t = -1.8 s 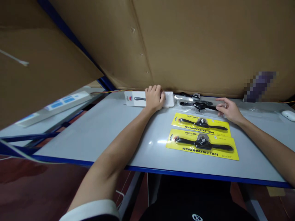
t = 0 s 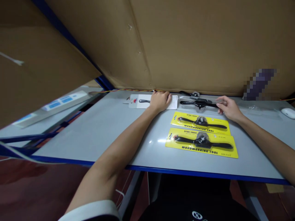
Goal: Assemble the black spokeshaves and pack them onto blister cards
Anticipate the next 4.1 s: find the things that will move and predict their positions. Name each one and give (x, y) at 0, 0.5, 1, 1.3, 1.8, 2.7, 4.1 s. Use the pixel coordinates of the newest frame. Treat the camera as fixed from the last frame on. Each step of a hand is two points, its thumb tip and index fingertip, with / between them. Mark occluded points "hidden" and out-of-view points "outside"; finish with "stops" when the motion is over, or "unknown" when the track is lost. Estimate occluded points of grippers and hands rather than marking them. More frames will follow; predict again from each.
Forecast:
yellow blister card with white back: (153, 101) (154, 100) (163, 103) (165, 102) (174, 104) (190, 107) (200, 104)
left hand: (171, 95)/(168, 98) (172, 95)/(171, 99) (176, 98)/(175, 96) (167, 95)/(165, 100) (174, 96)/(172, 98) (176, 93)/(175, 100) (179, 99)/(178, 95)

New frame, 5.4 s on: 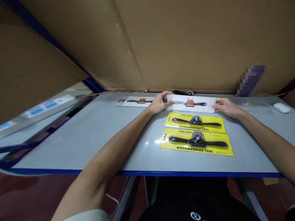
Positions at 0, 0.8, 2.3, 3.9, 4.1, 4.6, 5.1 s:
yellow blister card with white back: (190, 103) (190, 104) (193, 109) (193, 113) stops
black spokeshave: (189, 93) (189, 93) (189, 93) (189, 93) (189, 93) (191, 96) (194, 103)
clear plastic blister shell: (246, 104) (246, 104) (246, 104) (239, 105) (221, 103) (219, 100) (208, 102)
left hand: (174, 102)/(172, 97) (174, 103)/(170, 98) (180, 105)/(179, 106) (168, 96)/(166, 101) (178, 101)/(178, 102) (182, 104)/(183, 95) (180, 106)/(184, 104)
right hand: (210, 108)/(207, 105) (211, 108)/(207, 104) (207, 112)/(204, 107) (234, 107)/(239, 107) (221, 107)/(224, 100) (222, 104)/(225, 100) (213, 106)/(210, 93)

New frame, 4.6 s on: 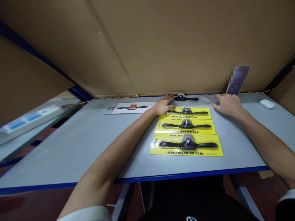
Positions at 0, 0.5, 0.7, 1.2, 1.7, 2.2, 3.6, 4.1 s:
black spokeshave: (181, 98) (184, 104) (185, 105) (185, 104) (184, 103) (185, 103) (183, 99) (183, 99)
clear plastic blister shell: (210, 100) (197, 102) (188, 103) (186, 101) (184, 101) (184, 101) (182, 99) (182, 99)
left hand: (174, 106)/(175, 97) (172, 108)/(176, 106) (171, 106)/(174, 105) (168, 105)/(171, 95) (170, 104)/(171, 97) (172, 102)/(171, 101) (160, 97)/(160, 93) (150, 93)/(152, 98)
right hand: (213, 103)/(216, 99) (203, 106)/(200, 94) (199, 109)/(195, 99) (210, 109)/(204, 99) (208, 110)/(198, 103) (204, 107)/(199, 102) (196, 98)/(200, 97) (197, 97)/(201, 97)

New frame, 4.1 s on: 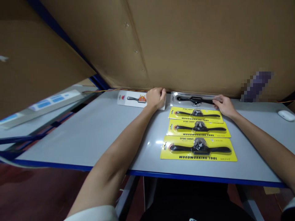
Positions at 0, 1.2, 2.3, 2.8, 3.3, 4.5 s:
yellow blister card with white back: (142, 99) (151, 97) (159, 98) (165, 99) (186, 101) (193, 96)
black spokeshave: (196, 100) (196, 98) (195, 101) (197, 100) (212, 99) (195, 95)
clear plastic blister shell: (195, 99) (196, 98) (196, 100) (198, 100) (213, 100) (195, 95)
left hand: (164, 90)/(164, 95) (171, 97)/(169, 91) (167, 90)/(166, 90) (142, 86)/(146, 86) (166, 88)/(168, 88) (172, 96)/(172, 95)

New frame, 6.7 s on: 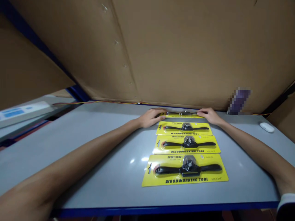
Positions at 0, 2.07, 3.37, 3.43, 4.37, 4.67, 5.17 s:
yellow blister card with white back: (183, 115) hidden (126, 108) (125, 113) stops
clear plastic blister shell: (185, 112) (186, 108) (190, 110) (196, 107) (226, 121) hidden hidden
right hand: (196, 114)/(196, 115) (200, 110)/(199, 111) (206, 116)/(201, 112) (209, 116)/(205, 110) (220, 125)/(219, 125) (201, 129)/(201, 128) (196, 124)/(197, 128)

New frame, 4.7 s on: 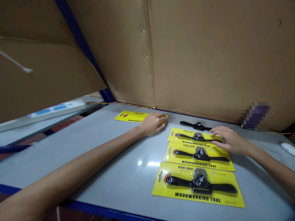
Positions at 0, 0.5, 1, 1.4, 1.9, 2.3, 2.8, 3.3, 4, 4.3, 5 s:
yellow blister card with white back: (197, 139) (195, 135) (192, 131) (190, 129) (184, 127) (162, 114) (136, 113) (144, 119) (142, 119) stops
black spokeshave: (198, 138) (197, 132) hidden hidden hidden (201, 127) (198, 133) (198, 138) stops
clear plastic blister shell: (198, 136) (197, 131) hidden hidden hidden (201, 126) (197, 130) (200, 132) (253, 137) (247, 141) (245, 138)
left hand: (166, 123)/(166, 124) (174, 140)/(178, 130) (173, 127)/(169, 130) (173, 125)/(169, 127) (166, 121)/(163, 122) (147, 109)/(144, 109) (120, 108)/(125, 107) (145, 115)/(147, 112) (158, 123)/(157, 116) (160, 121)/(158, 113) (157, 117)/(158, 113)
right hand: (212, 141)/(213, 140) (208, 135)/(208, 140) (208, 136)/(201, 132) (207, 134)/(203, 132) (206, 138)/(203, 133) (214, 135)/(213, 134) (216, 137)/(209, 135) (209, 142)/(208, 137) (266, 145)/(265, 139) (261, 155)/(258, 147) (245, 130)/(250, 133)

